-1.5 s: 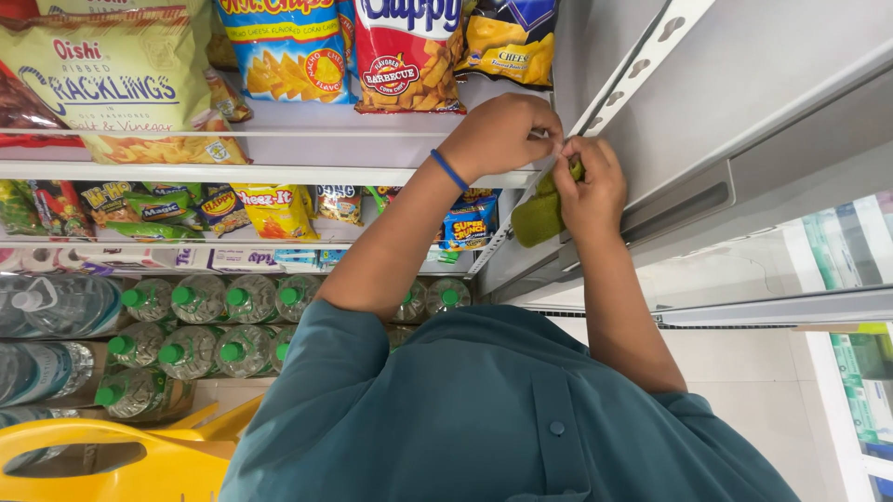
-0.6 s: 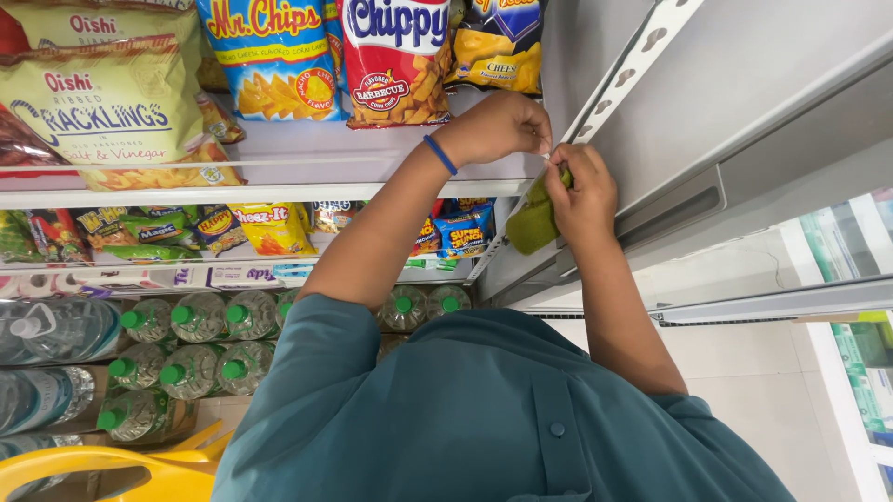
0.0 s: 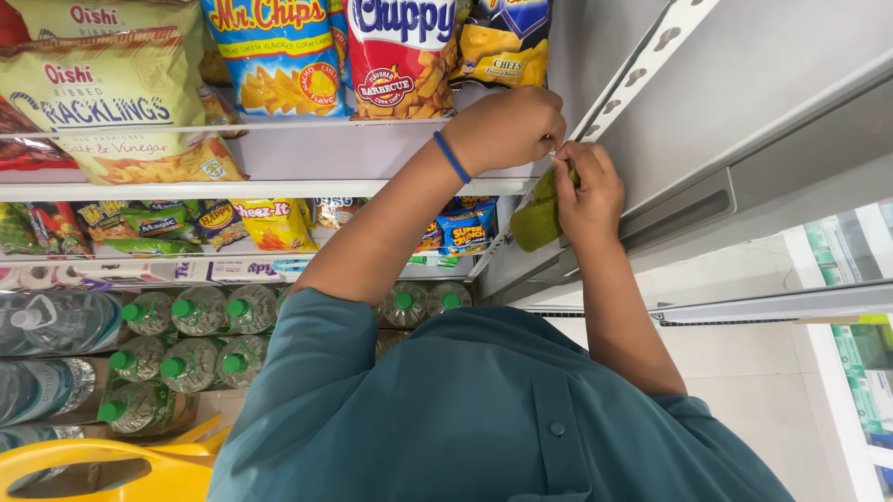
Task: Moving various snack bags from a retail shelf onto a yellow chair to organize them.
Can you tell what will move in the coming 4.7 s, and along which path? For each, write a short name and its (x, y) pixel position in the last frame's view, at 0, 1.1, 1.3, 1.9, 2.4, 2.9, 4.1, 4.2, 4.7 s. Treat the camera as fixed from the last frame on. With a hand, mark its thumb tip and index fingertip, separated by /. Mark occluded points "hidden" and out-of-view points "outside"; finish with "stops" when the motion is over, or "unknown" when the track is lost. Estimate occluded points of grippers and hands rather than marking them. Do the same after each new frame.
thin white string: (279, 125) (276, 160) (272, 162) (268, 154) (264, 140) (263, 141) (266, 148) (267, 148) (269, 154)

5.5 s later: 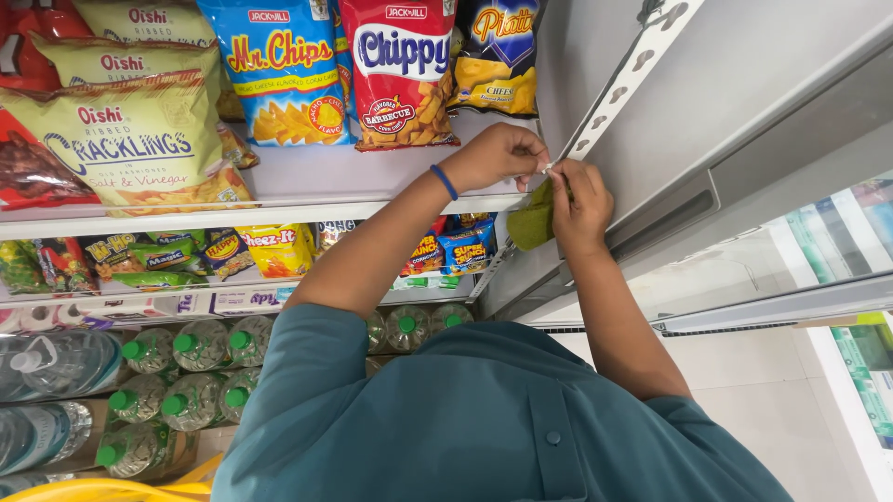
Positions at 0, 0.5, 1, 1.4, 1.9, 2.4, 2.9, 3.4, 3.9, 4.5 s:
green cleaning cloth: (532, 220) (534, 237) (536, 232) (534, 229) (534, 234) (488, 265) (347, 270) (373, 178) (360, 162) (358, 148)
navy and yellow Piattos cheese bag: (497, 56) (497, 56) (497, 56) (497, 56) (497, 56) (497, 56) (497, 56) (497, 56) (497, 56) (521, 17)
thin white string: (279, 201) (282, 203) (285, 205) (286, 205) (282, 203) (304, 165) stops
left hand: (538, 168)/(543, 169) (544, 176)/(546, 166) (545, 179)/(548, 168) (548, 176)/(550, 168) (544, 180)/(543, 162) (499, 282)/(493, 217) (356, 266)/(335, 254) (374, 196)/(373, 175) (404, 223)/(365, 168) (536, 84)/(511, 2)
right hand: (555, 172)/(560, 166) (560, 173)/(558, 171) (564, 174)/(561, 169) (566, 171)/(565, 166) (565, 171)/(560, 167) (524, 209)/(515, 204) (418, 221)/(419, 166) (439, 203)/(425, 143) (503, 193)/(487, 193) (549, 183)/(534, 182)

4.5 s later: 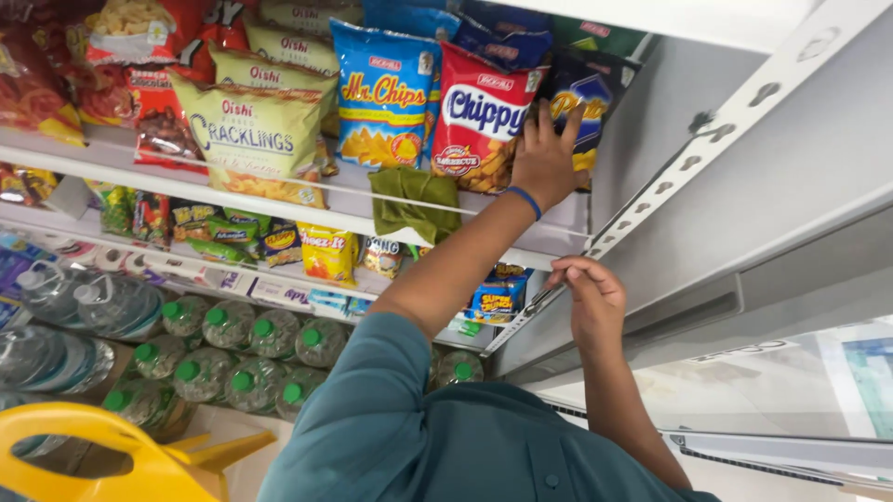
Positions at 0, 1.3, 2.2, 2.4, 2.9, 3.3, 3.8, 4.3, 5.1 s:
navy and yellow Piattos cheese bag: (583, 119) (531, 214) (574, 281) (579, 277) (578, 278) (582, 286) (577, 325) (566, 376) (451, 411)
bunch of green and navy Piattos bags: (597, 33) (597, 33) (591, 105) (592, 109) (589, 100) (605, 100) (646, 120) (579, 195) (240, 397)
left hand: (586, 176)/(578, 104) (497, 281)/(499, 156) (614, 95)/(614, 54) (610, 88)/(611, 49) (597, 72)/(605, 45) (637, 30)/(663, 2) (597, 110)/(643, 79) (478, 247)/(536, 228) (244, 446)/(226, 434)
right hand: (573, 270)/(558, 265) (550, 287)/(547, 227) (557, 325)/(581, 292) (563, 323)/(587, 287) (564, 320)/(586, 288) (565, 328)/(583, 297) (567, 360)/(569, 322) (546, 396)/(543, 327) (501, 421)/(531, 386)

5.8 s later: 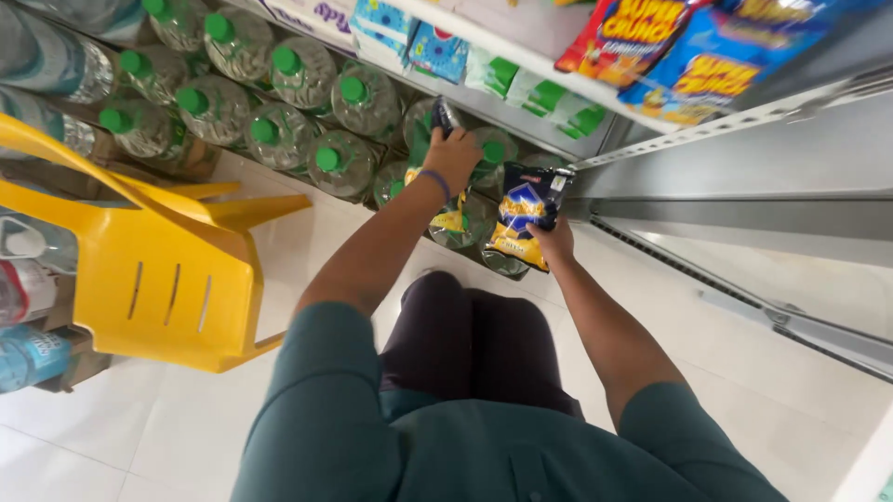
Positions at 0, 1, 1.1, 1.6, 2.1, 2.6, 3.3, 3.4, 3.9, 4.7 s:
navy and yellow Piattos cheese bag: (527, 215) (518, 201) (514, 160) stops
bunch of green and navy Piattos bags: (438, 174) (445, 189) (441, 173) (467, 152) stops
left hand: (463, 171)/(475, 160) (491, 189)/(517, 160) (489, 196)/(512, 158) (441, 207)/(445, 178) (402, 121)/(423, 111) (509, 68)/(567, 49) unknown
right hand: (526, 227)/(547, 214) (518, 237)/(527, 227) (520, 242)/(526, 232) (617, 176)/(605, 155) outside outside unknown

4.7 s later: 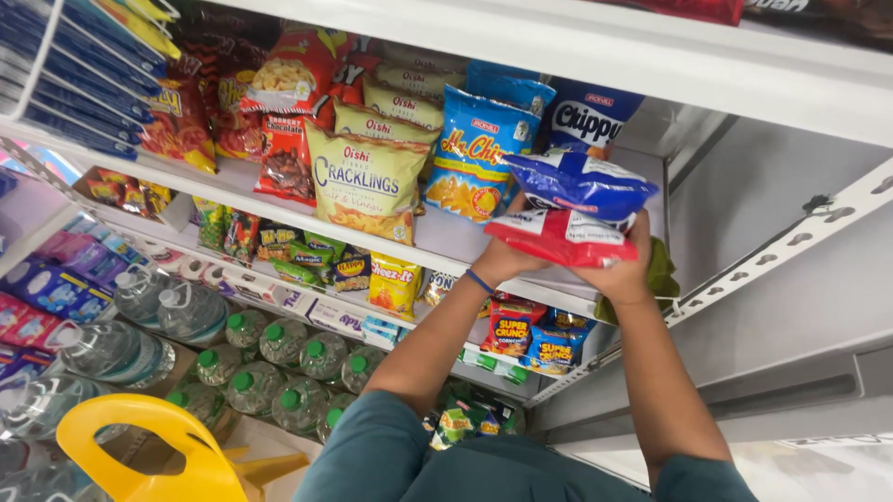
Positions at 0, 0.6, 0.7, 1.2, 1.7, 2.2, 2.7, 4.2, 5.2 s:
pair of red and blue Chippy bags: (572, 212) (433, 348) (404, 358) (399, 420) (391, 397) (363, 437) (395, 463) hidden hidden
bunch of three Chippy bags (blue, red, blue): (586, 121) (586, 121) (586, 121) (586, 121) (586, 121) (586, 121) (586, 121) (586, 121) (624, 169)
left hand: (559, 264)/(534, 185) (446, 344)/(418, 286) (416, 395)/(381, 318) (399, 468)/(374, 404) (372, 440)/(360, 368) (364, 447)/(353, 424) (391, 479)/(368, 441) (420, 433)/(431, 425) (623, 233)/(598, 172)
right hand: (562, 249)/(610, 203) (475, 345)/(469, 295) (442, 384)/(437, 320) (426, 487)/(409, 426) (433, 457)/(450, 405) outside/(435, 495) outside (482, 440)/(483, 433) (661, 156)/(657, 150)

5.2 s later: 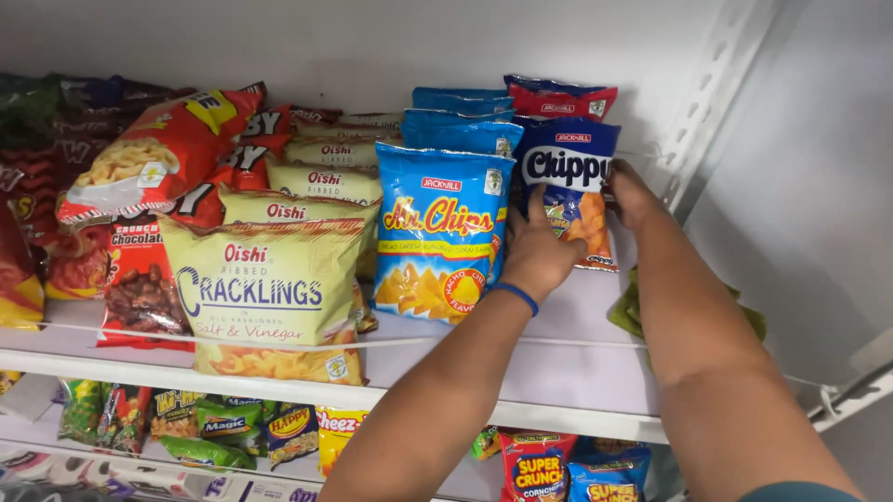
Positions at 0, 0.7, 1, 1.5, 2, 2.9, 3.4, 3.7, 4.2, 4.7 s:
bunch of three Chippy bags (blue, red, blue): (565, 179) (584, 189) (590, 205) (609, 249) (599, 382) outside outside outside outside outside
left hand: (584, 249)/(535, 182) (593, 276)/(545, 185) (605, 284)/(538, 190) (622, 336)/(546, 208) outside/(500, 324) outside outside outside outside outside
right hand: (601, 166)/(595, 162) (607, 169)/(587, 173) (623, 165)/(602, 168) (677, 169)/(649, 167) (569, 226)/(545, 221) outside outside outside outside outside

